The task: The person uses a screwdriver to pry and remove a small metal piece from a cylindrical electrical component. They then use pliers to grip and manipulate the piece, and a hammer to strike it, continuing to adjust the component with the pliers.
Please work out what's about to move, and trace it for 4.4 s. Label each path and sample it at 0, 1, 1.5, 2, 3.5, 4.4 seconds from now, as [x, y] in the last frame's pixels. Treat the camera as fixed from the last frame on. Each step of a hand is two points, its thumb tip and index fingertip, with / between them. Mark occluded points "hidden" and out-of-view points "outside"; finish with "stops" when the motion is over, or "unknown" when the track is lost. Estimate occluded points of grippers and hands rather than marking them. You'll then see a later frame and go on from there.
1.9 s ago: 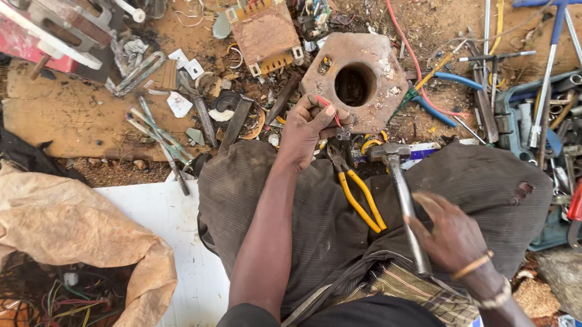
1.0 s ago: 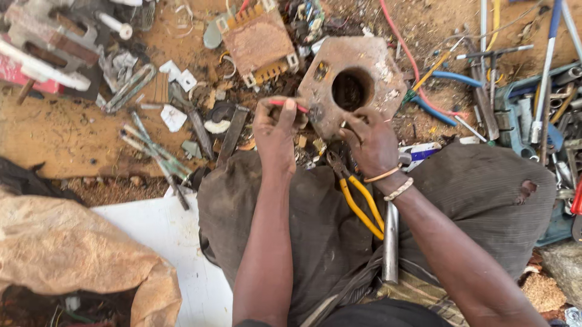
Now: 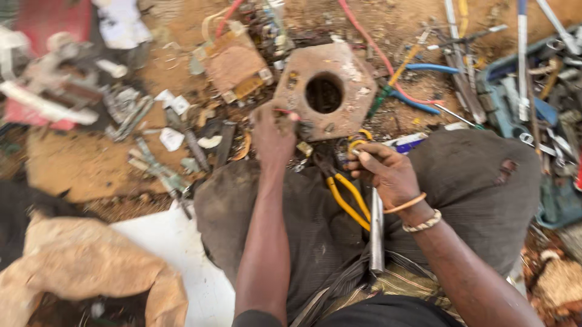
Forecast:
yellow-handled pliers: [338, 183] [338, 183] [338, 183] [338, 183] [332, 154] [331, 179]
small metal piece: [356, 153] [350, 146] [335, 145] hidden hidden [291, 147]
left hand: [293, 116]/[279, 107] [348, 149]/[345, 145] [330, 138]/[331, 139] [274, 120]/[275, 112] [288, 135]/[285, 120] [290, 145]/[293, 131]
right hand: [365, 155]/[358, 148] [352, 151]/[349, 146] [366, 135]/[361, 133] [359, 175]/[349, 164] [336, 171]/[318, 154] [338, 190]/[315, 175]

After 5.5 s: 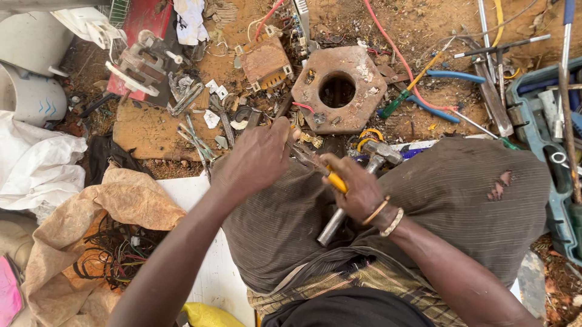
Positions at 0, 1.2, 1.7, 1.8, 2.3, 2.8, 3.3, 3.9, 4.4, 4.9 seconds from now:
yellow-handled pliers: [331, 175] [348, 168] [348, 172] [352, 168] [352, 168] [354, 164] [340, 176] [366, 139] [373, 141] [357, 145]
small metal piece: hidden hidden [305, 147] [310, 145] [306, 146] [297, 160] [291, 170] [306, 149] [319, 130] [320, 122]
left hand: [286, 134]/[279, 142] [307, 150]/[300, 132] [306, 146]/[292, 163] [304, 144]/[298, 147] [310, 152]/[299, 142] [286, 141]/[293, 154] [284, 169]/[287, 181] [178, 324]/outside [326, 134]/[328, 117] [324, 130]/[321, 113]
right hand: [328, 183]/[326, 154] [338, 173]/[336, 144] [351, 174]/[339, 146] [352, 171]/[341, 142] [355, 172]/[343, 141] [348, 165]/[346, 139] [343, 175]/[328, 154] [366, 140]/[358, 130] [372, 143]/[363, 129] [356, 154]/[345, 144]

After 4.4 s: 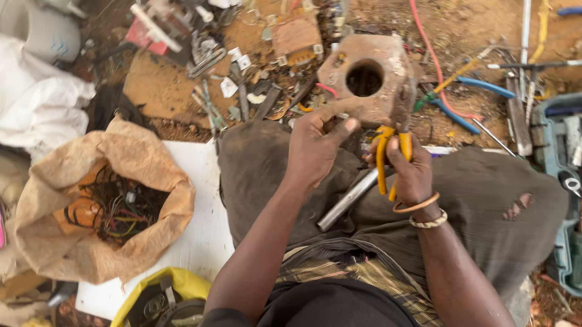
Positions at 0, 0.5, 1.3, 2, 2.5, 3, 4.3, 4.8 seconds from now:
yellow-handled pliers: [396, 138] [378, 140] [366, 149] [366, 148] [367, 143] [368, 146] [359, 151] [355, 163]
small metal piece: [345, 116] [347, 109] [338, 103] [341, 103] [344, 103] [348, 119] [336, 112] [332, 117]
left hand: [351, 121]/[356, 104] [350, 117]/[350, 99] [324, 116]/[333, 93] [330, 120]/[330, 109] [338, 113]/[335, 102] [342, 114]/[342, 108] [331, 112]/[334, 103] [329, 114]/[336, 104]
right hand: [393, 141]/[385, 125] [376, 149]/[365, 137] [360, 161]/[360, 133] [356, 154]/[361, 129] [355, 151]/[363, 127] [361, 152]/[366, 125] [354, 161]/[354, 136] [353, 170]/[343, 169]

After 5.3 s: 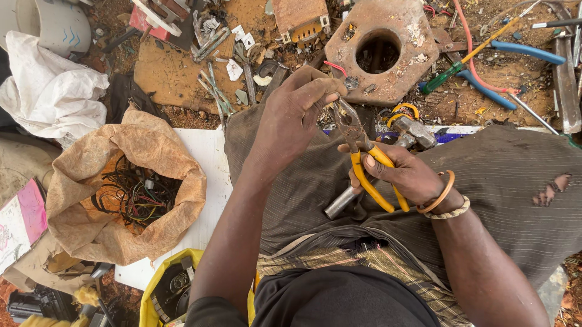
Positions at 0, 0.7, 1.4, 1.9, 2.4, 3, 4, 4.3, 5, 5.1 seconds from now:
yellow-handled pliers: [364, 154] [362, 159] [355, 164] [357, 167] [361, 171] [367, 157] [394, 202] [405, 191] [522, 100] [515, 98]
small metal piece: [338, 98] [337, 96] [338, 114] hidden hidden hidden hidden hidden hidden hidden
left hand: [321, 104]/[343, 86] [329, 103]/[322, 103] [336, 109]/[320, 117] [329, 124]/[311, 129] [329, 132]/[345, 124] [297, 154]/[300, 141] outside [311, 116]/[308, 103] [342, 81]/[351, 71] [343, 81]/[351, 70]
right hand: [364, 160]/[341, 150] [366, 162]/[339, 170] [351, 171]/[336, 178] [342, 170]/[343, 171] [359, 178]/[346, 185] [363, 164]/[351, 168] [409, 168]/[400, 157] [413, 181]/[395, 172] [515, 87]/[495, 91] [506, 88]/[488, 92]

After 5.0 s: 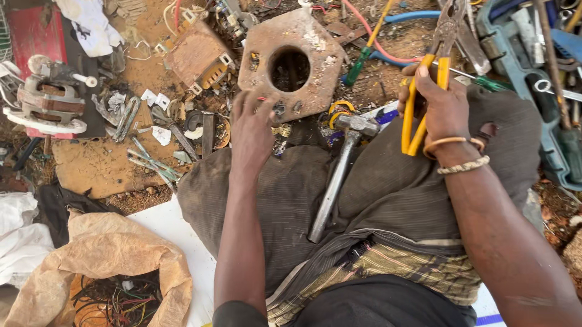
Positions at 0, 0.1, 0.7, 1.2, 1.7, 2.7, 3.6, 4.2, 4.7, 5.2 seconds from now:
yellow-handled pliers: [433, 74] [427, 75] [405, 73] [380, 41] stops
steel hammer: [338, 173] [338, 173] [338, 173] [338, 173] [331, 168] [307, 130] [328, 142] [338, 156] stops
small electrical component with red wire: [270, 103] [274, 108] [275, 104] [278, 95] [277, 96] [277, 98] [279, 101] [305, 136] [290, 114] hidden
left hand: [268, 114]/[272, 102] [270, 113]/[272, 100] [276, 113]/[267, 103] [276, 105]/[273, 105] [273, 106]/[270, 104] [272, 106]/[274, 107] [270, 105]/[268, 102] [296, 136]/[295, 132] [284, 117]/[286, 108] [298, 139]/[301, 135]
right hand: [422, 66]/[407, 74] [415, 70]/[402, 76] [383, 82]/[395, 62] [324, 191]/[337, 163] [318, 188]/[350, 153] [307, 159]/[317, 121] [325, 163]/[334, 133] [327, 137]/[329, 123] [370, 52]/[368, 42] [346, 50]/outside

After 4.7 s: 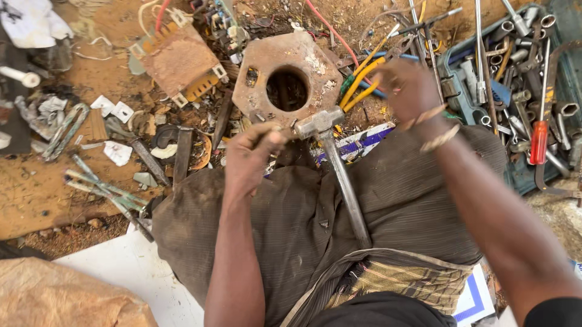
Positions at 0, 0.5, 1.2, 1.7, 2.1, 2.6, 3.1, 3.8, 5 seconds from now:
yellow-handled pliers: [371, 73] [368, 72] [435, 83] [332, 156] [326, 160] [326, 166] [325, 173] [324, 173] [333, 158]
small electrical component with red wire: [286, 134] hidden hidden [259, 134] [273, 139] [281, 156] hidden hidden [299, 168]
left hand: [279, 137]/[280, 128] [293, 160]/[295, 156] [259, 182]/[257, 166] [264, 144]/[261, 128] [275, 147]/[271, 133] [284, 153]/[277, 154] [286, 166]/[265, 192] [284, 192]/[280, 193] [292, 164]/[281, 156]
right hand: [366, 81]/[365, 71] [339, 77]/[370, 29] [432, 98]/[396, 78] [358, 173]/[322, 147] [347, 174]/[320, 151] [341, 184]/[318, 176] [332, 193]/[319, 161] [331, 186]/[316, 155] [335, 174]/[326, 139]

